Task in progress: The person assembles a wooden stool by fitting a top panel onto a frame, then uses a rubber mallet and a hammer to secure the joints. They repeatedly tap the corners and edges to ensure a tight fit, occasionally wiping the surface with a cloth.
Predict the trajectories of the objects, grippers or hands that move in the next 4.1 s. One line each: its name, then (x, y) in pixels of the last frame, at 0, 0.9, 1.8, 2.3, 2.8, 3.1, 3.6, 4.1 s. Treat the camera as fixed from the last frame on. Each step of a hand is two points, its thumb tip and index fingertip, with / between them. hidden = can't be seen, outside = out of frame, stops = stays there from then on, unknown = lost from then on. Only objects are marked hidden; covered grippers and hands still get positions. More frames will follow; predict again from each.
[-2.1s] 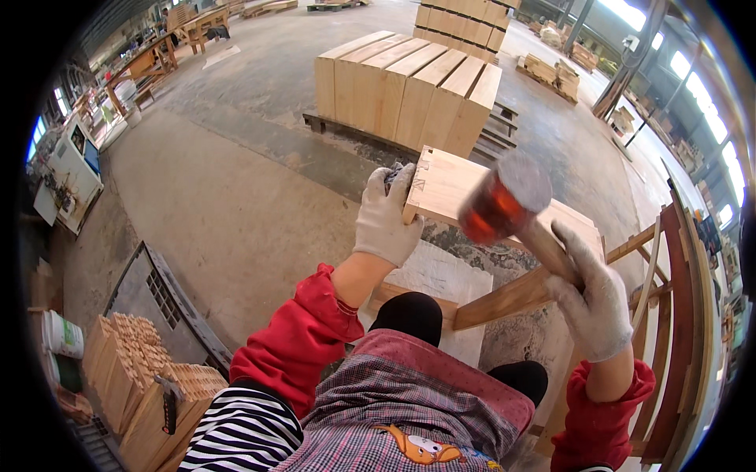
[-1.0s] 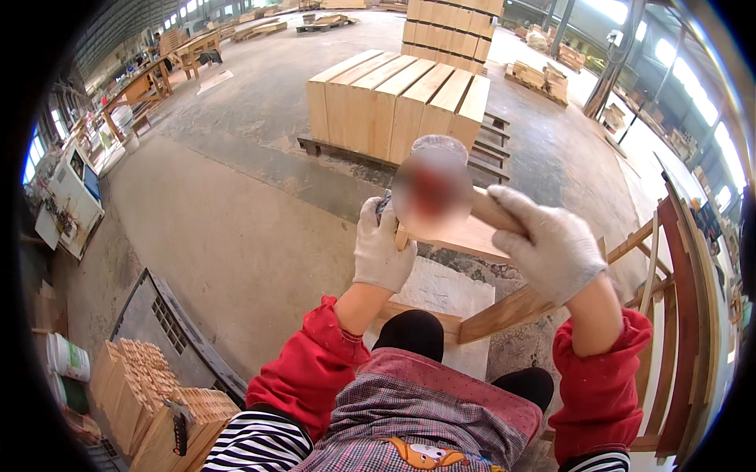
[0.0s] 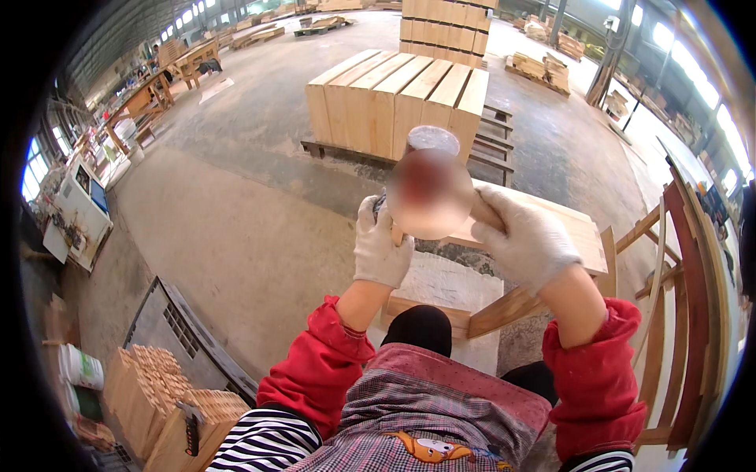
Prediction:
red-headed mallet with wooden handle: (451, 189) (480, 207) (451, 138) (454, 167) (537, 235) (567, 273) (581, 205) (484, 126)
blue-grey patterned rag: (378, 208) (368, 224) (391, 203) (392, 205) (367, 236) (360, 223) (370, 228) (376, 227)
left hand: (405, 237)/(390, 197) (410, 164)/(409, 171) (413, 215)/(390, 183) (410, 214)/(389, 184) (415, 193)/(403, 166) (406, 166)/(404, 167) (411, 157)/(408, 166) (417, 156)/(417, 168)
right hand: (483, 212)/(485, 179) (507, 254)/(516, 222) (499, 183)/(490, 157) (489, 201)/(492, 174) (562, 285)/(568, 248) (580, 323)/(591, 284) (594, 289)/(606, 234) (525, 201)/(526, 156)

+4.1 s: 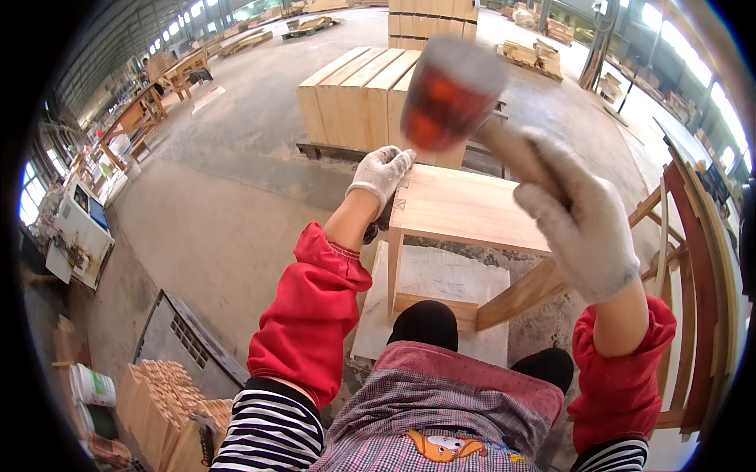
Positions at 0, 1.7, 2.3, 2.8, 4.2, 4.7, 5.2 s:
red-headed mallet with wooden handle: (476, 118) (491, 189) (514, 206) (480, 127) (593, 248) (664, 241) (638, 240)
blue-grey patterned rag: (374, 227) (372, 230) (371, 231) (347, 248) hidden hidden hidden
left hand: (411, 152)/(411, 165) (400, 155)/(403, 160) (402, 157)/(402, 163) (404, 239)/(388, 194) (388, 243)/(383, 217) stops
right hand: (523, 194)/(522, 147) (526, 232)/(526, 203) (540, 259)/(546, 227) (530, 185)/(533, 147) (617, 301)/(622, 266) (666, 292)/(672, 270) (651, 280)/(659, 256)

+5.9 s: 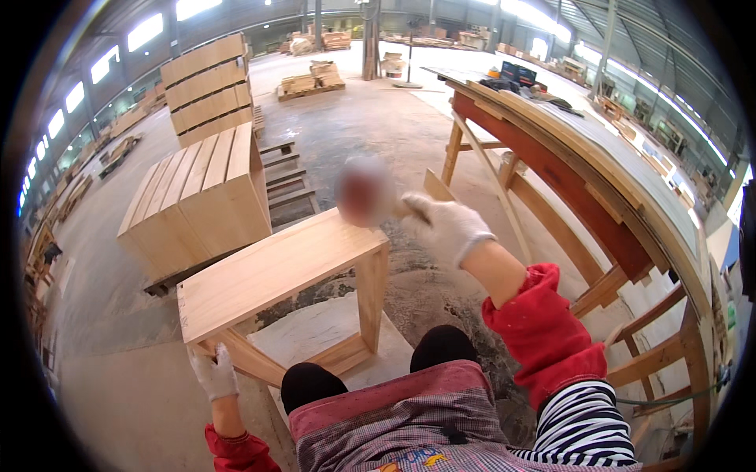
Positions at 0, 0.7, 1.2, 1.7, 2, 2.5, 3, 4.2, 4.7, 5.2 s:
red-headed mallet with wooden handle: (380, 198) (362, 290) (302, 324) (425, 290) (426, 289) (385, 296) (371, 312) (357, 220) (346, 209) (340, 166)
dovetailed wooden box frame: (289, 289) (246, 296) (199, 346) (223, 328) (307, 234) (252, 316) (256, 306) (250, 297) stops
blue-grey patterned rag: hidden hidden (267, 382) (242, 361) (259, 353) (261, 387) (274, 398) (227, 258) stops
left hand: (220, 346)/(204, 335) (280, 364)/(272, 353) (266, 343)/(266, 343) (194, 325)/(207, 324) (206, 331)/(226, 328) (277, 374)/(269, 377) (240, 376)/(259, 373) (243, 269)/(221, 239) stops
right hand: (416, 219)/(421, 196) (376, 329)/(377, 307) (321, 354)/(320, 339) (432, 292)/(433, 307) (422, 296)/(424, 308) (394, 319)/(396, 328) (381, 335)/(379, 337) (408, 243)/(397, 200) (396, 233)/(394, 201) (381, 199)/(392, 188)

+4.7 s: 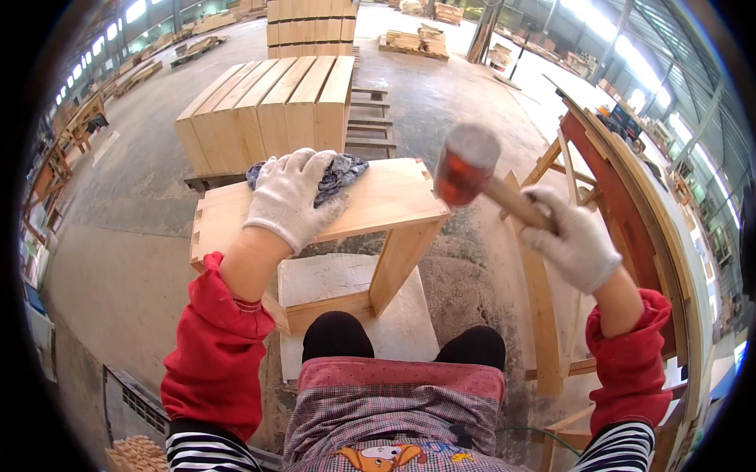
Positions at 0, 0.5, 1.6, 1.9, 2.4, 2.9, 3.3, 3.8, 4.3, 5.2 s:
red-headed mallet with wooden handle: (484, 182) (491, 136) (502, 94) (476, 85) (492, 75) (514, 109) (490, 193) (423, 316) (426, 284) (442, 278)
dovetailed wooden box frame: (333, 227) (332, 224) (337, 221) (337, 220) (342, 220) (346, 221) (347, 221) (362, 237) (357, 231) (363, 234)
blue-grey patterned rag: (326, 175) (327, 176) (335, 172) (333, 170) (340, 171) (342, 173) (345, 173) (365, 198) (358, 189) (367, 185)
left hand: (342, 197)/(326, 153) (340, 199)/(327, 154) (349, 196)/(333, 152) (348, 195)/(333, 151) (352, 198)/(339, 151) (360, 215)/(343, 150) (329, 226)/(359, 178) (358, 242)/(369, 190) (370, 216)/(356, 178) (378, 207)/(366, 173)
right hand: (527, 228)/(532, 196) (522, 189)/(530, 182) (499, 167)/(509, 164) (500, 153)/(506, 155) (488, 149)/(497, 150) (525, 179)/(530, 183) (509, 255)/(511, 243) (439, 357)/(429, 359) (429, 321)/(425, 330) (447, 311)/(431, 315)

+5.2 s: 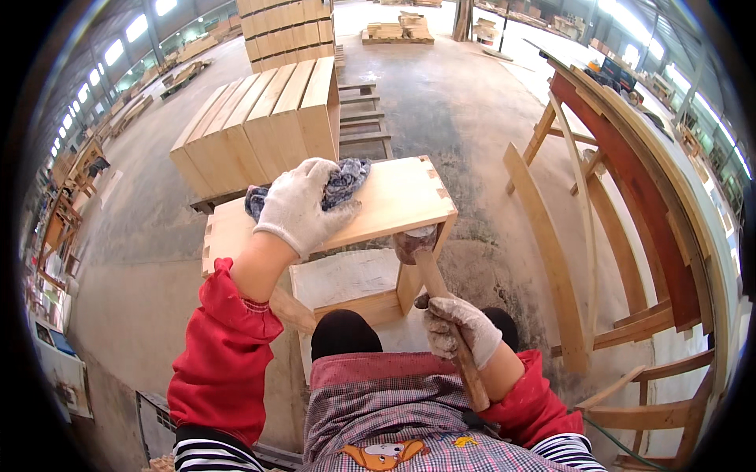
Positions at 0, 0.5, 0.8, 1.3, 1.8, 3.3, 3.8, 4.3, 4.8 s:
red-headed mallet with wooden handle: (425, 265) (419, 268) (426, 274) (428, 283) (424, 265) (476, 138) (461, 156) (456, 152) (471, 120)
left hand: (346, 205)/(330, 174) (347, 205)/(329, 173) (354, 203)/(337, 171) stops
right hand: (435, 300)/(420, 305) (442, 302)/(427, 311) (442, 302)/(426, 312) (407, 248)/(404, 261) (420, 265)/(416, 275) (495, 194)/(501, 163) (485, 197)/(494, 165) (482, 197)/(489, 163) (481, 187)/(490, 153)

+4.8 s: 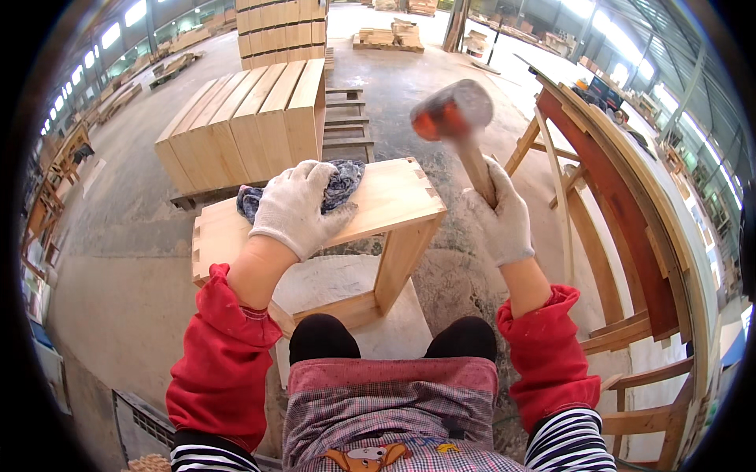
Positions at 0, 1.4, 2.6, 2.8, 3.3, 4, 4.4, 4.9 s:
red-headed mallet with wooden handle: (461, 132) (462, 152) (485, 164) (508, 129) (479, 220) (434, 262) (434, 264) (441, 266)
dovetailed wooden box frame: (330, 234) (325, 233) (327, 231) (331, 230) (334, 223) (330, 224) (322, 224) (313, 228)
blue-grey patterned rag: (328, 185) (328, 186) (327, 184) (330, 182) (271, 179) (271, 179) (271, 179) (248, 188)
left hand: (347, 206)/(327, 171) (346, 205)/(326, 172) (347, 204)/(327, 171) (350, 203)/(330, 170) (366, 193)/(363, 139) (422, 170)/(391, 162) (398, 148)/(385, 148) (277, 186)/(273, 167)
right hand: (465, 198)/(476, 165) (501, 184)/(499, 155) (523, 205)/(524, 177) (532, 198)/(535, 167) (487, 255)/(487, 247) (443, 282)/(429, 285) (441, 282)/(430, 286) (449, 279)/(440, 280)

